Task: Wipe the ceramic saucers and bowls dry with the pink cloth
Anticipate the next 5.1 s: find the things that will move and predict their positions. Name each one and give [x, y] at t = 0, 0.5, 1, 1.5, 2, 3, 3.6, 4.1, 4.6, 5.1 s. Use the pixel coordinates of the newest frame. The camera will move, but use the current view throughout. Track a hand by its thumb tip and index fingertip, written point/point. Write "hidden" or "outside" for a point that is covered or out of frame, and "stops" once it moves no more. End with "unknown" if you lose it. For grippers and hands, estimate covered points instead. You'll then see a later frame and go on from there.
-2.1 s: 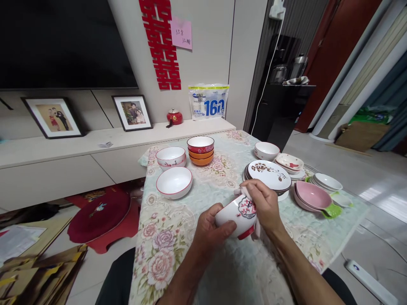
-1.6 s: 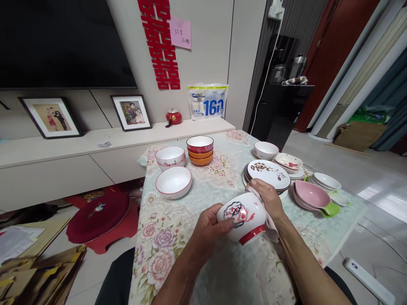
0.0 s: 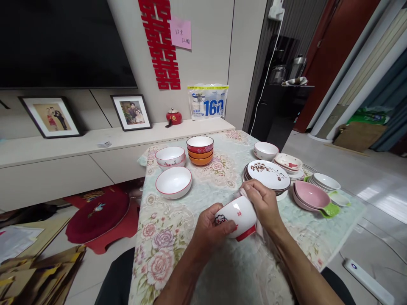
white bowl with red rim and floral print: [237, 219] [224, 217] [242, 213] [230, 220] [236, 214] [226, 220] [230, 207] [235, 202] [229, 199] [230, 205]
pink cloth: [258, 225] [229, 204] [270, 229] [236, 199] [255, 217] [228, 203] [265, 229] [270, 226] [228, 218] [235, 197]
left hand: [236, 223]/[229, 221] [236, 221]/[229, 219] [228, 217]/[232, 213] [236, 221]/[230, 219] [230, 220]/[229, 214] [235, 218]/[229, 219] [209, 203]/[212, 199] [212, 196]/[216, 192] [218, 201]/[220, 193] [223, 209]/[220, 192]
right hand: [246, 185]/[242, 192] [236, 201]/[226, 199] [255, 179]/[249, 189] [238, 195]/[231, 194] [250, 185]/[242, 184] [232, 203]/[226, 197] [249, 188]/[241, 190] [252, 193]/[249, 190] [223, 221]/[222, 220] [243, 192]/[242, 170]

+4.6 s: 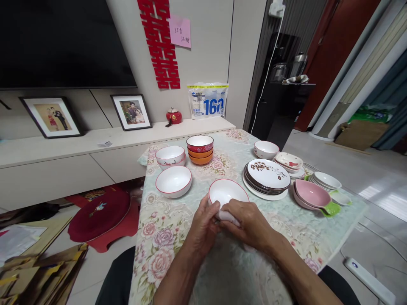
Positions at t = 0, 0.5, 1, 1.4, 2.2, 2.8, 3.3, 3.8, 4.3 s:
white bowl with red rim and floral print: [228, 198] [230, 204] [228, 199] [226, 197] [221, 199] [217, 200] [216, 195] [218, 192] [266, 138]
pink cloth: [228, 217] [235, 196] [226, 201] [234, 232] [222, 209] [223, 200] [228, 214] [236, 231] [236, 231]
left hand: [218, 200]/[220, 192] [223, 208]/[220, 190] [229, 211]/[216, 190] [222, 203]/[211, 185] unknown
right hand: [222, 220]/[221, 219] [243, 191]/[242, 169] [226, 209]/[215, 204] [228, 233]/[212, 213] [228, 219]/[218, 223] [230, 215]/[220, 215] unknown

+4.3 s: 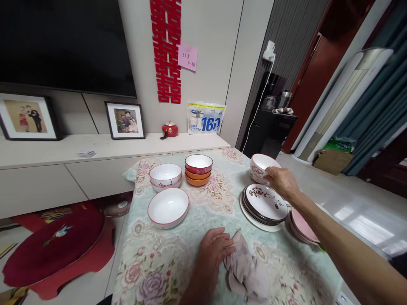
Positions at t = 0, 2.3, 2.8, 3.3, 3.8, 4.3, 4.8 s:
white bowl with red rim and floral print: [169, 208] [168, 208] [210, 202] [211, 217] [214, 220] stops
pink cloth: [247, 270] [247, 270] [247, 270] [237, 264] [228, 233] [227, 265] [225, 226]
right hand: [265, 176]/[267, 179] [179, 223]/[177, 226] [220, 218]/[219, 226] [239, 256]/[231, 242] [231, 233]/[221, 223] [214, 235]/[207, 233] [224, 248]/[213, 243]

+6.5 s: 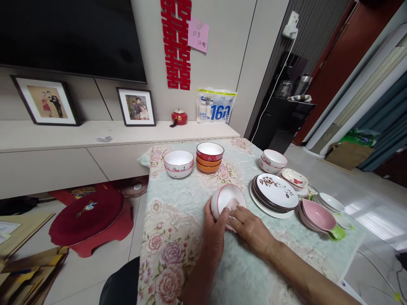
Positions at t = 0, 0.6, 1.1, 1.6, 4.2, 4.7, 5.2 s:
white bowl with red rim and floral print: [228, 204] [226, 206] [228, 205] [228, 203] [232, 205] [246, 215] [240, 217]
pink cloth: [232, 209] [232, 208] [229, 215] [232, 222] [233, 237] [262, 205] [247, 190]
left hand: [226, 207]/[215, 197] [221, 205]/[214, 196] [219, 206]/[213, 196] [227, 209]/[215, 195] [211, 203]/[225, 204] [225, 205]/[227, 204] [233, 215]/[225, 219]
right hand: [234, 225]/[226, 224] [234, 223]/[227, 222] [229, 231]/[218, 224] [229, 225]/[225, 228] [232, 232]/[231, 233] [258, 191]/[254, 199] [245, 188]/[243, 191]

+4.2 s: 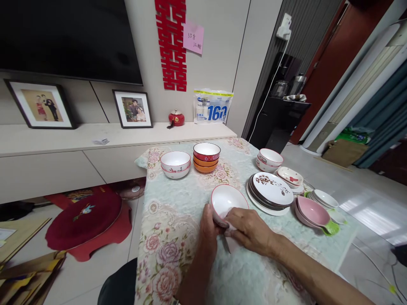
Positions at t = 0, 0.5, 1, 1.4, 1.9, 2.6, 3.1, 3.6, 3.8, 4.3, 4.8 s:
white bowl with red rim and floral print: [228, 204] [241, 213] [236, 215] [221, 220] [232, 212] [230, 218] [234, 212] [239, 218] [237, 224] [232, 216] [230, 211]
pink cloth: [229, 236] [257, 202] [243, 189] [226, 196] [226, 185] [228, 192] [238, 190] [239, 190] [231, 198] [228, 190] [240, 189]
left hand: [207, 202]/[221, 203] [221, 204]/[223, 203] [228, 213]/[221, 217] [228, 214]/[226, 206] [227, 212]/[232, 203] [232, 217]/[234, 204] [228, 213]/[233, 204] [230, 215]/[233, 219] [233, 219]/[234, 221] [225, 214]/[230, 212] [222, 210]/[227, 203]
right hand: [228, 230]/[227, 231] [252, 189]/[250, 198] [241, 187]/[239, 189] [222, 218]/[213, 206] [228, 185]/[223, 184] [234, 198]/[225, 190] [237, 184]/[231, 183] [239, 185]/[234, 189] [230, 195]/[225, 197] [235, 189]/[227, 187] [244, 192]/[237, 185]

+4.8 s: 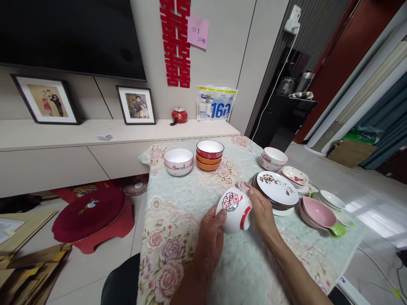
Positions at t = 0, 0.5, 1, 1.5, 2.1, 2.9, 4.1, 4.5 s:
white bowl with red rim and floral print: [234, 210] [225, 209] [229, 208] [224, 208] [223, 217] [244, 216] [243, 216] [252, 229]
pink cloth: [244, 188] [231, 191] [244, 196] [239, 205] [230, 200] hidden [262, 202] [256, 197]
left hand: [226, 209]/[230, 201] [226, 209]/[228, 198] [226, 210]/[226, 200] [223, 209]/[224, 199] [236, 219]/[233, 203] [230, 211]/[236, 213] [228, 217]/[232, 219] [241, 228]/[237, 234]
right hand: [248, 190]/[241, 184] [234, 209]/[228, 191] [247, 199]/[246, 186] [240, 220]/[241, 200] [229, 222]/[220, 206] unknown

